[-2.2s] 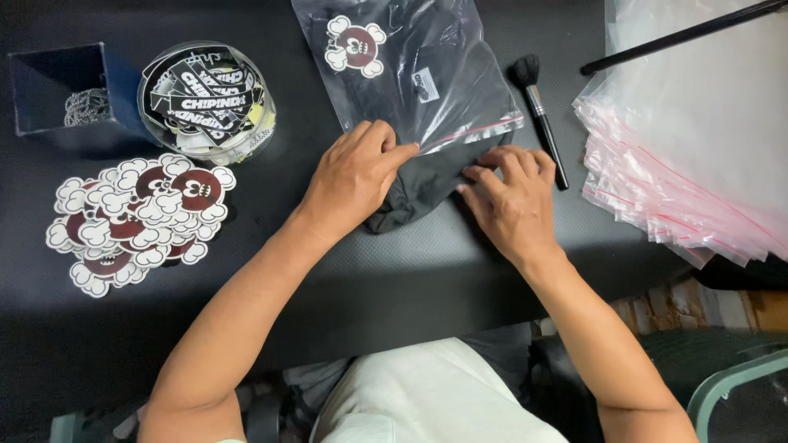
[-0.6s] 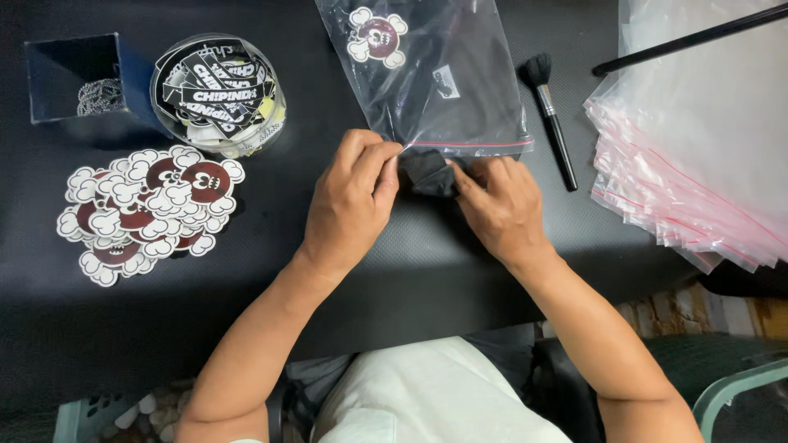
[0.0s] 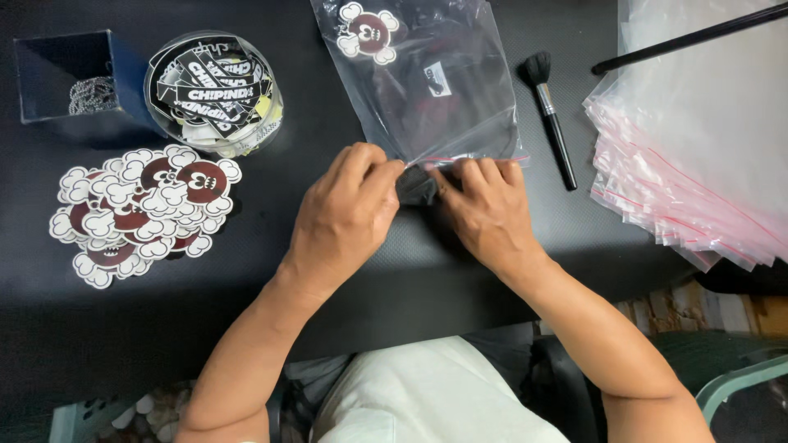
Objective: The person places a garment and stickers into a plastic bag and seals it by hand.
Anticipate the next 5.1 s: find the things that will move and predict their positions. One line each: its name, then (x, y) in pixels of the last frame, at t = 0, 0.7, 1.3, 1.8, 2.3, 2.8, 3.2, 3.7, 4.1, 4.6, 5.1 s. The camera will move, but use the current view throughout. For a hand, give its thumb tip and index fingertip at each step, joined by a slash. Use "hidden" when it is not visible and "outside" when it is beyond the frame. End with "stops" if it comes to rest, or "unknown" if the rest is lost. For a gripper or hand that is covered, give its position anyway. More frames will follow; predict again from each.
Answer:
clear zip bag with red seal: (425, 74) (422, 84) (425, 91) (426, 95) (426, 95) (426, 98) (425, 99) (424, 97) (421, 98) (415, 95) (417, 93)
left hand: (389, 174)/(399, 172) (403, 177)/(404, 171) (380, 181)/(392, 173) (384, 177)/(378, 182) (368, 182)/(372, 182) (364, 203)/(377, 195) (360, 202)/(380, 187) (353, 220)/(367, 210) (356, 215)/(365, 214) (379, 209)/(386, 191) (377, 212)/(382, 200)
right hand: (447, 187)/(432, 175) (471, 166)/(472, 147) (525, 171)/(519, 146) (512, 182)/(497, 175) (509, 186)/(490, 180) (512, 196)/(494, 191) (515, 197)/(494, 191) (523, 206)/(508, 194) (508, 189)/(504, 179) (375, 157)/(373, 140) (243, 95)/(247, 94)

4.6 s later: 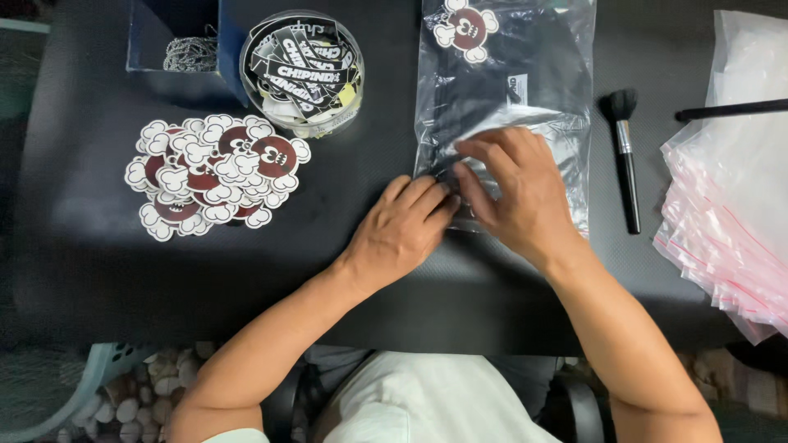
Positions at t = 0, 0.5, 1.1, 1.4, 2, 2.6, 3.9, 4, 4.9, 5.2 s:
black rectangular sticker with white lettering: (310, 75) (301, 71) (296, 75) (298, 71) (304, 35) (503, 225) (525, 142) stops
left hand: (446, 216)/(456, 200) (440, 218)/(448, 208) (436, 221)/(451, 206) (436, 220)/(447, 207) (459, 208)/(460, 196) (505, 165)/(492, 163) (416, 209)/(410, 180) (412, 209)/(411, 179) (410, 221)/(425, 192) (431, 221)/(444, 198)
right hand: (457, 165)/(460, 148) (326, 79)/(329, 78) (320, 84)/(318, 63) (326, 70)/(320, 67) (328, 37)/(332, 39) (513, 231)/(499, 216) (588, 224)/(597, 200) (585, 225)/(594, 198) (580, 240)/(587, 231) (577, 241)/(581, 232)

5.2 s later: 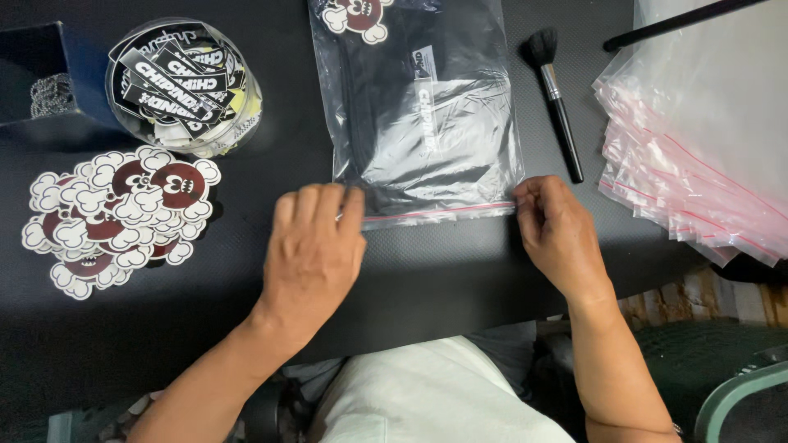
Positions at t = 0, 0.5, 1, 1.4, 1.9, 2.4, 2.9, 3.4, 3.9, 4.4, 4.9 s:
left hand: (351, 219)/(358, 193) (451, 217)/(457, 219) (450, 215)/(449, 226) (449, 215)/(447, 228) (451, 216)/(450, 227) stops
right hand: (521, 203)/(522, 193) (520, 201)/(523, 193) (523, 202)/(525, 194) (520, 202)/(524, 196) (516, 206)/(531, 200) (523, 225)/(508, 207) (520, 229)/(501, 203) (515, 229)/(504, 205) (514, 230)/(496, 205) (505, 226)/(485, 206) (498, 230)/(477, 206)

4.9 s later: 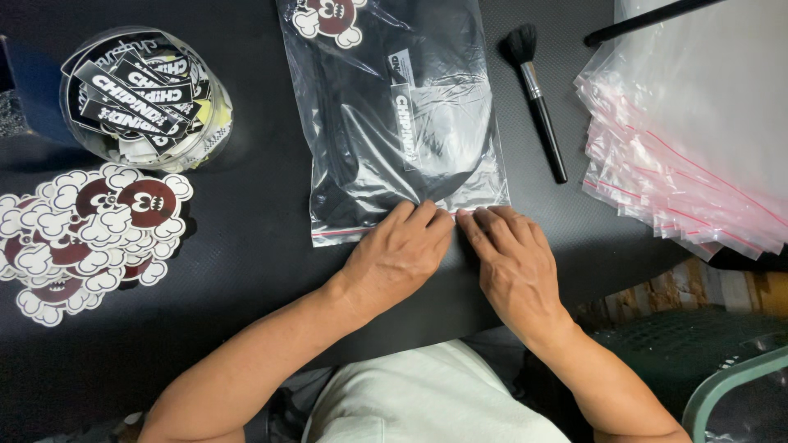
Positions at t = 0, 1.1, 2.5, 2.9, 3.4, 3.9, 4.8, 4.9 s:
left hand: (434, 228)/(436, 232) (428, 237)/(437, 229) (362, 243)/(370, 244) (361, 244)/(370, 245) (330, 234)/(309, 239) (324, 233)/(308, 245) (340, 260)/(336, 238) (339, 259)/(335, 239)
right hand: (481, 236)/(460, 212) (482, 239)/(463, 209) (472, 243)/(450, 217) (461, 239)/(435, 213) (454, 247)/(434, 218) stops

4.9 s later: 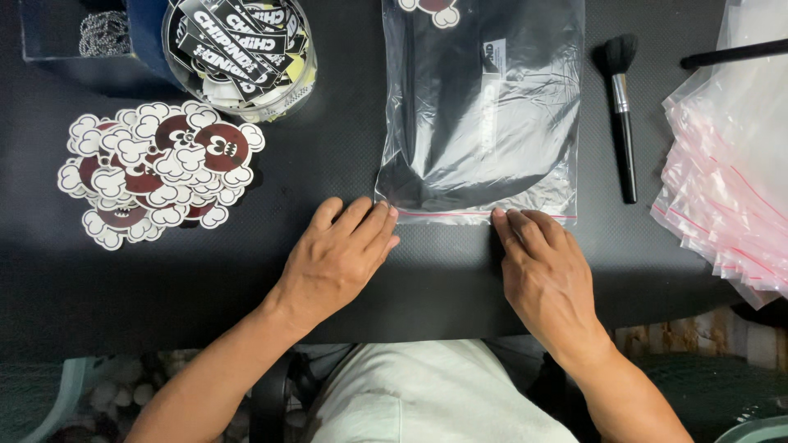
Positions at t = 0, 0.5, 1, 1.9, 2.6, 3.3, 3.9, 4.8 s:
left hand: (398, 237)/(397, 216) (398, 241)/(395, 214) (416, 246)/(403, 213) (424, 246)/(413, 216) (429, 242)/(425, 214) (430, 253)/(427, 212) (432, 251)/(432, 213) (435, 249)/(435, 212)
right hand: (512, 246)/(495, 212) (511, 247)/(494, 213) (502, 249)/(480, 215) (483, 246)/(464, 217) (467, 250)/(450, 217) (466, 250)/(450, 212) (465, 244)/(453, 208) (463, 248)/(446, 213)

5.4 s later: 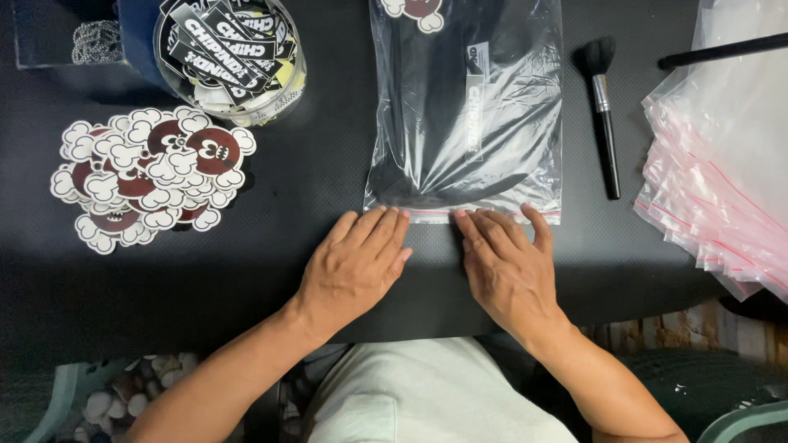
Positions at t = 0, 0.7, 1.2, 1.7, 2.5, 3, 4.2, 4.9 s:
clear zip bag with red seal: (465, 94) (466, 94) (468, 94) (468, 94) (465, 98) (467, 98) (417, 182) (396, 177)
black garment: (465, 94) (465, 94) (465, 94) (465, 94) (465, 94) (467, 97) (417, 181) (397, 174)
black rectangular sticker with white lettering: (474, 116) (474, 116) (474, 116) (474, 116) (474, 116) (474, 117) (403, 209) (397, 195)
left hand: (410, 251)/(409, 217) (419, 255)/(414, 215) (421, 253)/(405, 215) (409, 245)/(387, 214) (358, 228)/(372, 187) (371, 218)/(380, 217) (295, 213)/(276, 178) (262, 198)/(249, 158)
right hand: (470, 241)/(456, 209) (482, 240)/(468, 210) (478, 241)/(468, 209) (501, 241)/(497, 214) (549, 221)/(572, 182) (547, 214)/(549, 208) (428, 356)/(431, 328) (571, 160)/(607, 123)

